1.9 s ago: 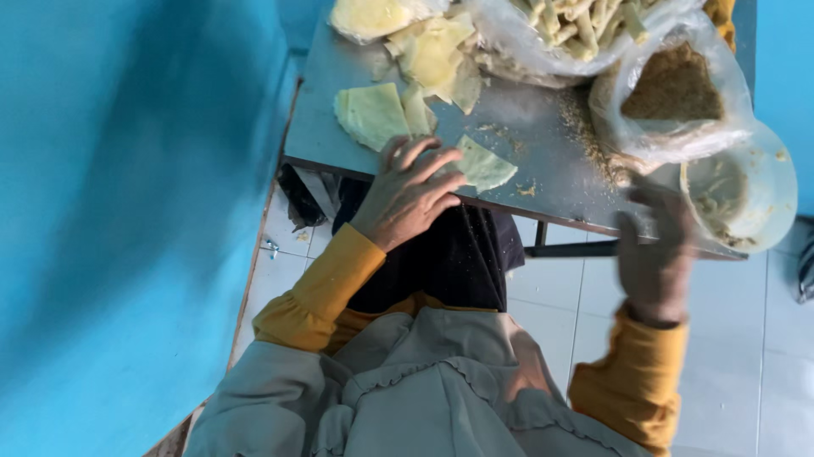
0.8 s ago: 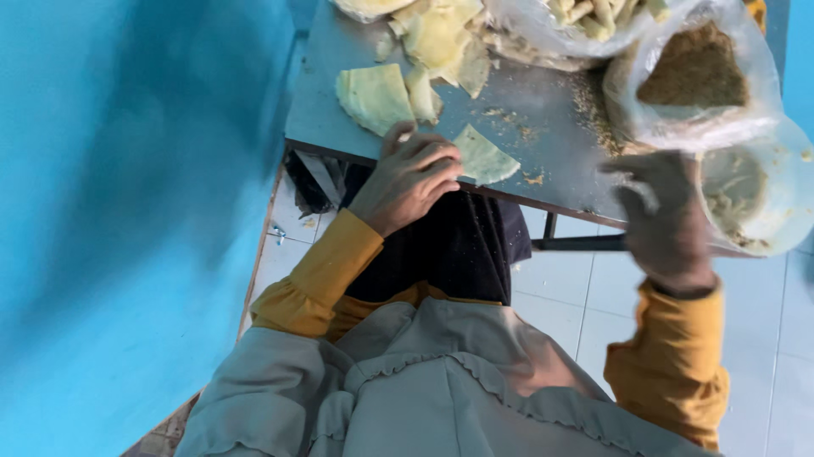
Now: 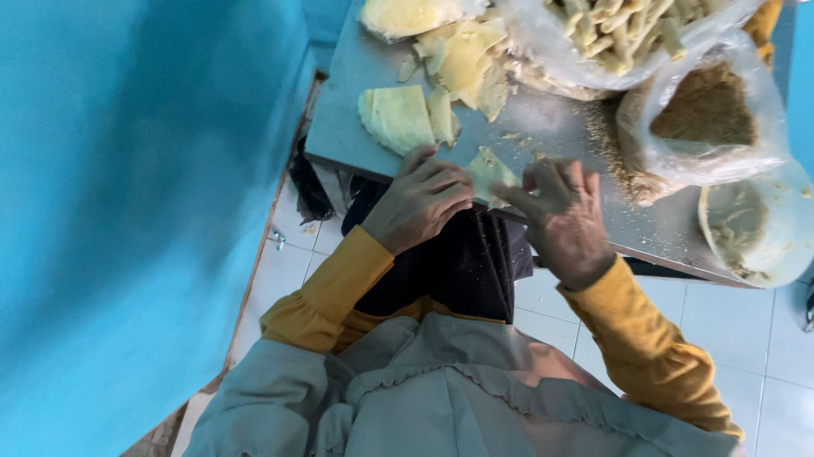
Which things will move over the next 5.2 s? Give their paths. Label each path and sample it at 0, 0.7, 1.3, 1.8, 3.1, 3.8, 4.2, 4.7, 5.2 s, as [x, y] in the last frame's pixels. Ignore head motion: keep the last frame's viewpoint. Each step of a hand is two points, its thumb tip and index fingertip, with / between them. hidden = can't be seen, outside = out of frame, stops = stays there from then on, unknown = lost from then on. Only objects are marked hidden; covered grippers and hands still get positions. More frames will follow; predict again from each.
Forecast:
thin pale yellow pastry wrapper: [490, 175] [493, 180] [486, 173] [493, 168] [493, 146] [483, 160] [485, 148] [490, 159] hidden
left hand: [470, 205]/[469, 194] [467, 204]/[466, 193] [465, 183]/[450, 175] [472, 178]/[458, 174] [486, 170]/[487, 154] [476, 157]/[474, 152] [470, 168]/[472, 155] [475, 183]/[473, 166] [478, 169]/[457, 167]
right hand: [534, 206]/[504, 194] [639, 122]/[687, 72] [498, 168]/[511, 136] [529, 169]/[535, 152] [500, 169]/[496, 134] [492, 157]/[492, 107] [499, 166]/[500, 137] [499, 166]/[506, 135] [484, 189]/[487, 135]

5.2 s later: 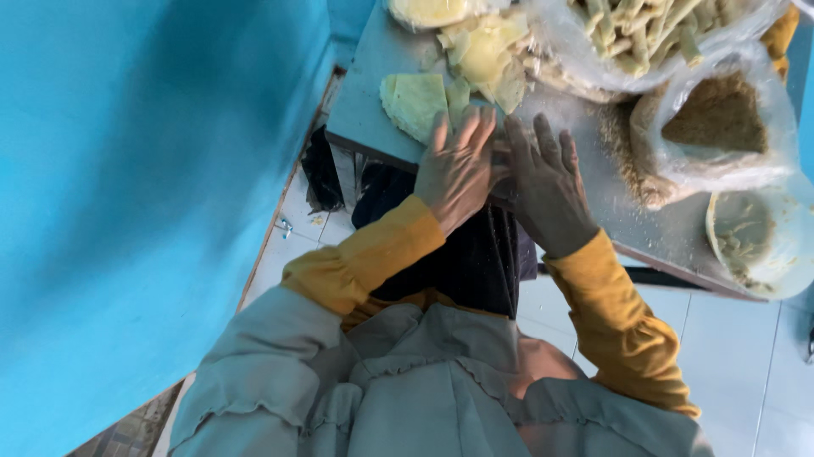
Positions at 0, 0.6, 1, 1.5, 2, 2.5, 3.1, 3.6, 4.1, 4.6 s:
thin pale yellow pastry wrapper: hidden hidden [431, 98] [437, 88] [503, 163] [509, 185] stops
left hand: [491, 171]/[470, 168] [390, 117]/[400, 89] [403, 115]/[406, 91] [412, 132]/[412, 94] [462, 159]/[459, 126] [484, 210]/[489, 194] [473, 203]/[477, 181] [479, 200]/[478, 181] [483, 200]/[483, 182] [486, 188]/[487, 179]
right hand: [496, 191]/[503, 137] [542, 78]/[546, 42] [455, 105]/[458, 68] [456, 91]/[468, 50] [529, 164]/[522, 129] [707, 272]/[741, 237] [708, 278]/[722, 263] [640, 237]/[640, 211] [511, 211]/[499, 150] [653, 169]/[620, 151]

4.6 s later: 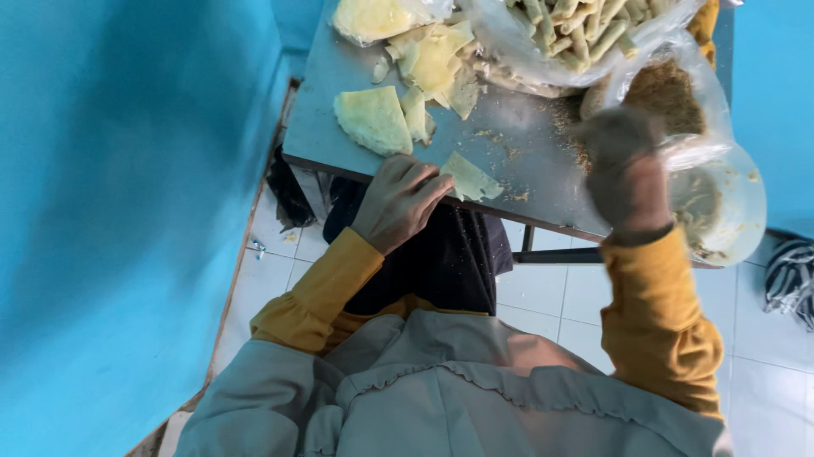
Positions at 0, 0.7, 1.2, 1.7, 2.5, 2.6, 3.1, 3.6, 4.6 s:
thin pale yellow pastry wrapper: [468, 179] [473, 179] [469, 178] [453, 179] [461, 177] [463, 176] [463, 171] [465, 155] [457, 154]
left hand: [448, 189]/[448, 179] [470, 200]/[453, 179] [445, 199]/[454, 186] [435, 182]/[427, 174] [434, 178]/[439, 167] [431, 193]/[445, 174] [448, 209]/[462, 184] [450, 188]/[456, 172] [449, 175]/[447, 162]
right hand: [603, 154]/[570, 141] [614, 114]/[633, 97] [665, 87]/[698, 65] [465, 174]/[474, 149] [487, 174]/[494, 148] [498, 169]/[494, 142] [486, 176]/[479, 150] [467, 175]/[462, 136] [465, 173]/[468, 139]

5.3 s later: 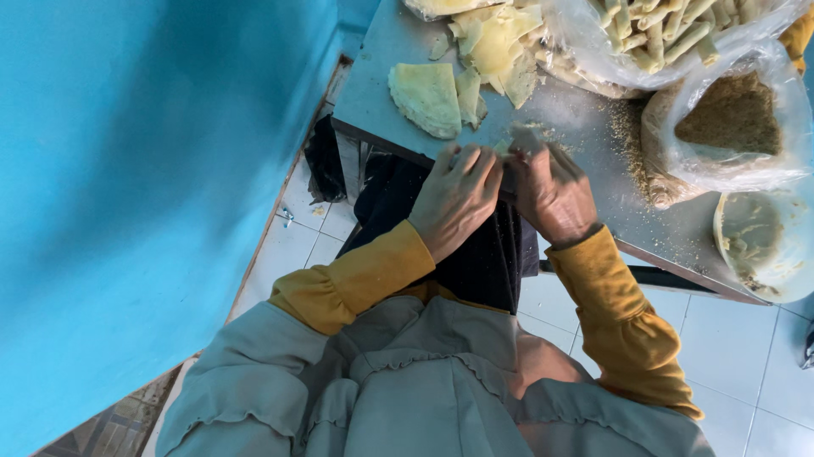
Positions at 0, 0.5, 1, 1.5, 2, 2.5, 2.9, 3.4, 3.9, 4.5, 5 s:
thin pale yellow pastry wrapper: hidden hidden hidden [439, 84] [508, 153] [509, 169] [505, 165] [509, 162] [513, 171] [519, 168] [520, 170]
left hand: [487, 186]/[486, 162] [486, 145]/[478, 96] [406, 105]/[412, 69] [439, 105]/[411, 54] [476, 152]/[472, 109] [485, 199]/[482, 183] [481, 190]/[479, 177] [487, 185]/[483, 176] [494, 195]/[490, 184] stops
right hand: [510, 160]/[520, 131] [533, 153]/[523, 110] [598, 20]/outside [460, 90]/[458, 50] [532, 154]/[526, 134] [719, 290]/[743, 259] [711, 274]/[724, 253] [589, 171]/[554, 144] [543, 155]/[520, 129] [706, 145]/[690, 140] [686, 114]/[722, 95]

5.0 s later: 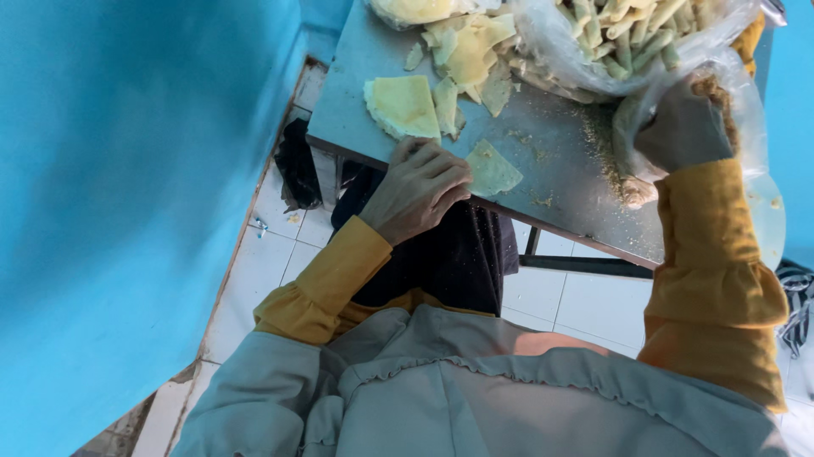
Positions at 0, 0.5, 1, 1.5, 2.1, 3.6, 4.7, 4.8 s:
thin pale yellow pastry wrapper: [491, 170] [490, 167] [482, 165] [483, 161] [481, 143] [477, 146] hidden hidden
left hand: [469, 194]/[465, 181] [468, 185]/[461, 179] [468, 182]/[459, 176] [471, 194]/[475, 172] [479, 163]/[480, 149] [466, 175]/[456, 156] [385, 98]/[379, 64] [393, 98]/[380, 61]
right hand: [643, 109]/[675, 90] [512, 159]/[526, 124] [514, 166]/[522, 152] [515, 167]/[526, 119] [488, 158]/[487, 108] [486, 156]/[491, 130] [418, 108]/[425, 53] [424, 98]/[427, 44]

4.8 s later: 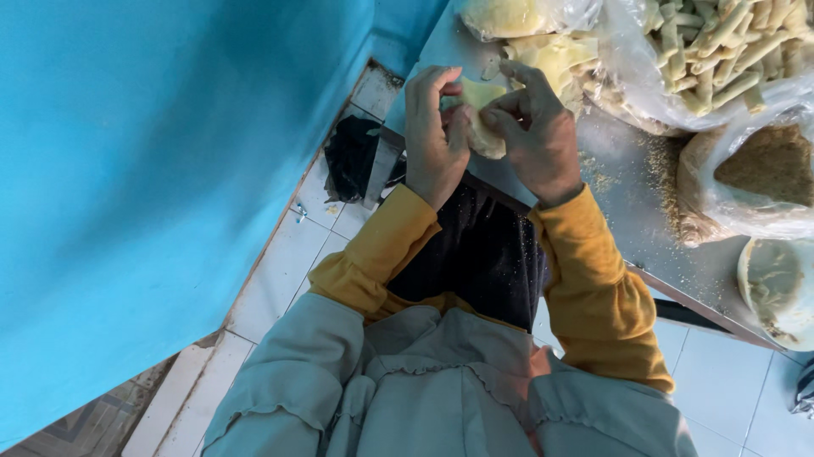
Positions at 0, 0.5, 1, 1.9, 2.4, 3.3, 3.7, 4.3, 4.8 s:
thin pale yellow pastry wrapper: [481, 102] [481, 98] [484, 94] [545, 184] stops
left hand: [462, 109]/[458, 72] [477, 109]/[460, 65] [478, 110]/[466, 69] [513, 209]/[518, 190] [517, 182]/[520, 170] [505, 194]/[515, 184] [504, 199]/[513, 188] [509, 195]/[517, 186] [512, 196]/[514, 186]
right hand: [491, 112]/[504, 62] [500, 107]/[510, 64] [494, 104]/[513, 61] [673, 246]/[689, 221] [723, 321]/[737, 290] [593, 191]/[544, 155] [567, 183]/[546, 145] [560, 191]/[538, 161] [574, 178]/[544, 152]

